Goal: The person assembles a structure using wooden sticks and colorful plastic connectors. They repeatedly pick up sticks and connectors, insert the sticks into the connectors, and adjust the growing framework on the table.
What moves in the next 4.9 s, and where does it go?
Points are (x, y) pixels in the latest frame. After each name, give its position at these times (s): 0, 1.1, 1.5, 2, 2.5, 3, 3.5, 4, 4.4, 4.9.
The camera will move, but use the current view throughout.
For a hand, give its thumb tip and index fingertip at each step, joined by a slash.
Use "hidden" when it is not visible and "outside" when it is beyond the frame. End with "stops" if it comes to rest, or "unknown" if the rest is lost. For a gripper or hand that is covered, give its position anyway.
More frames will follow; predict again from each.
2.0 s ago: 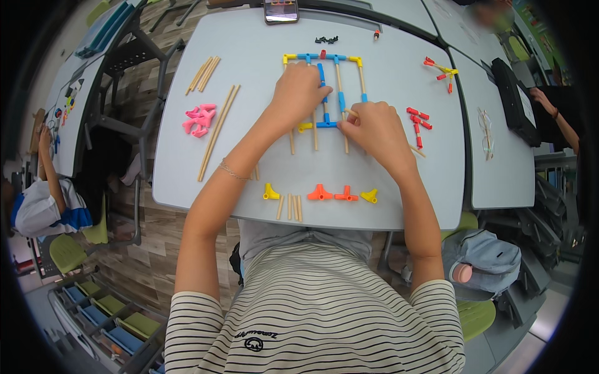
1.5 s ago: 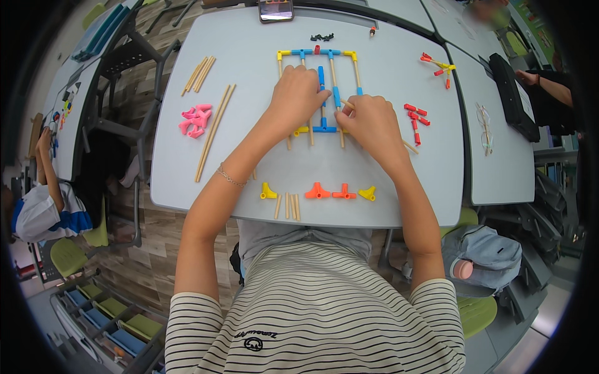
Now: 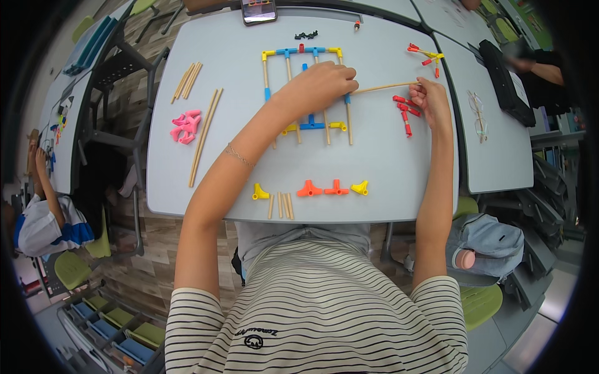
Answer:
long wooden stick: (384, 87) (368, 87) stops
left hand: (338, 88)/(347, 87) (315, 90)/(325, 87) (314, 88)/(322, 86) (309, 88)/(321, 85) stops
right hand: (420, 79)/(414, 81) (411, 82)/(400, 81) (406, 81)/(395, 81) (405, 83)/(393, 82) (407, 82)/(396, 80) (410, 81)/(398, 78) (410, 78)/(400, 79) (412, 79)/(401, 76) (408, 80)/(399, 81) (408, 82)/(401, 83)

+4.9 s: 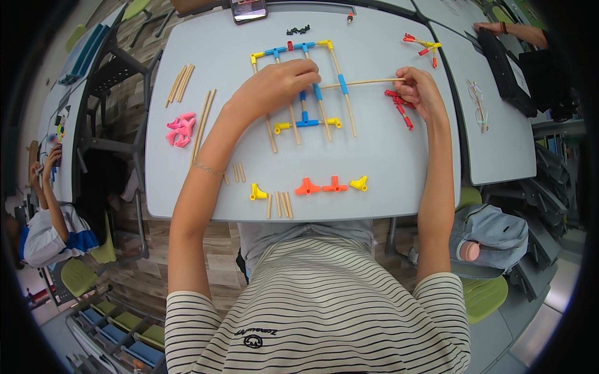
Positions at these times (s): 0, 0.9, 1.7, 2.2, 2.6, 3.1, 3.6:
right hand: (405, 72)/(398, 74) (330, 85)/(345, 90) (313, 94)/(322, 106) (317, 94)/(330, 105) (373, 81)/(373, 77) (373, 85)/(373, 83) (373, 88)/(374, 86)

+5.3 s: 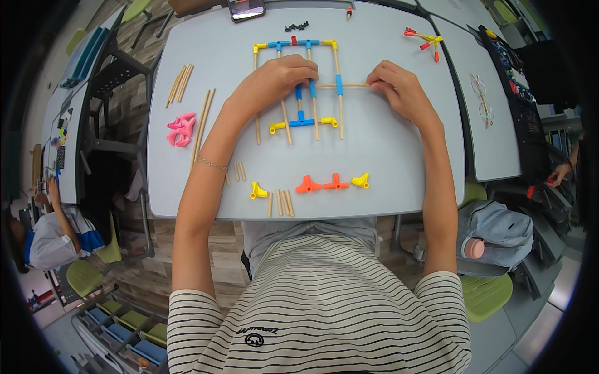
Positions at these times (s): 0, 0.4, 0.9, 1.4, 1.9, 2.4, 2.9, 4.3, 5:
left hand: (299, 80)/(311, 77) (299, 77)/(311, 75) (299, 77)/(311, 75) (304, 78)/(315, 73) (302, 79)/(315, 75) (320, 98)/(310, 74) (325, 98)/(307, 78) stops

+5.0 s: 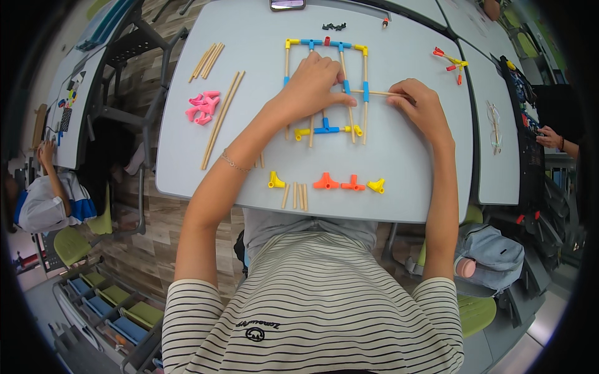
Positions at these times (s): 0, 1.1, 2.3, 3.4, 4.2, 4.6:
long wooden stick: (224, 119) (224, 119) (227, 113) (403, 70) (395, 90) (362, 56)
left hand: (351, 106)/(337, 81) (344, 99)/(347, 82) (224, 113)/(217, 115) (401, 69)/(397, 71) (401, 89)/(399, 98) (349, 59)/(346, 58)
right hand: (392, 98)/(396, 93) (425, 96)/(424, 97) (423, 94)/(424, 98) (431, 91)/(424, 86) stops

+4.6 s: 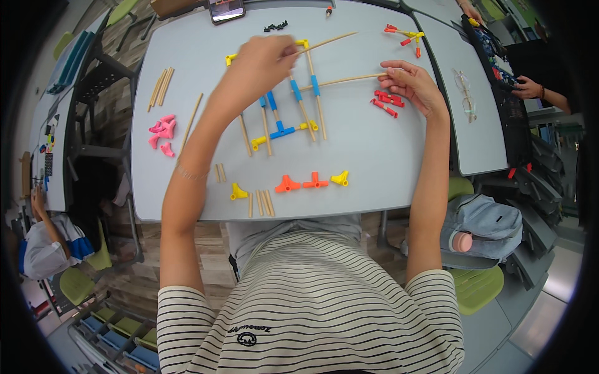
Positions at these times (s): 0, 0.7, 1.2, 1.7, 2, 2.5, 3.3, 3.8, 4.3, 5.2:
four-stick frame with blue and yellow connectors: (278, 84) (278, 84) (276, 77) (275, 72) (271, 74) (275, 83) (277, 84) (277, 84) (277, 85) (279, 80)
long wooden stick: (345, 79) (341, 83) (343, 71) (343, 63) (339, 65) (337, 77) (340, 79) (340, 79) (330, 77) (330, 77)
long wooden stick: (304, 50) (195, 118) stops
short wooden stick: (203, 181) (203, 181) (203, 181) (203, 181) (203, 181) (203, 181) (203, 181) (201, 176) (189, 189) (189, 189)
left hand: (291, 57)/(289, 56) (194, 126)/(188, 125) (238, 84)/(232, 80) (255, 57)/(264, 77) (254, 57)/(269, 70) (229, 102)/(232, 101) (202, 194)/(194, 186) (207, 183)/(201, 176) (247, 104)/(261, 94) (253, 99)/(269, 93)
right hand: (389, 69)/(383, 67) (373, 80)/(372, 80) (378, 67)/(374, 71) (380, 63)/(376, 66) (378, 63)/(374, 66) (375, 70)/(372, 72) (375, 72)/(374, 74) (375, 73)/(373, 74) (308, 115)/(320, 115) (284, 132)/(294, 143)

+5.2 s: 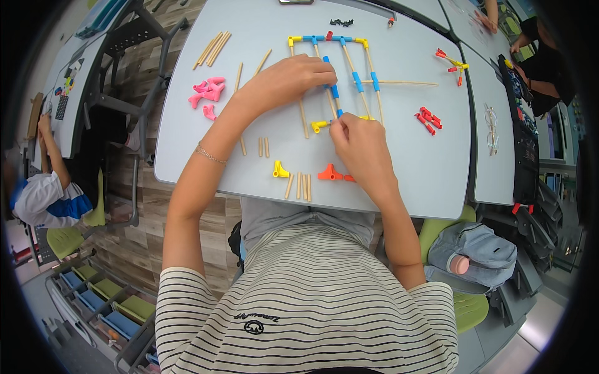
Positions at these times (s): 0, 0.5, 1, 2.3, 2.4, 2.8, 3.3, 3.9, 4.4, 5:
four-stick frame with blue and yellow connectors: (338, 73) (339, 71) (340, 71) (336, 73) (335, 73) (338, 68) (334, 55) (330, 25) (321, 24) (309, 27)
long wooden stick: (401, 82) (401, 82) (401, 82) (400, 81) (398, 82) (406, 77) (408, 76) (435, 81) (405, 76) (390, 69)
left hand: (309, 84)/(327, 82) (311, 83)/(331, 77) (313, 83)/(333, 76) (315, 86)/(330, 81) (318, 87)/(330, 81) (292, 68)/(282, 63) (317, 55)/(311, 51) (398, 23)/(401, 29) (392, 44)/(393, 43) (380, 43)/(383, 44)
right hand: (337, 122)/(342, 135) (333, 108)/(340, 119) (334, 103)/(331, 121) (403, 79)/(400, 75) (395, 85)/(392, 78) (394, 78)/(395, 76) (394, 74)/(400, 74) (402, 69)/(406, 61) (379, 73)/(380, 70) (399, 71)/(400, 75)

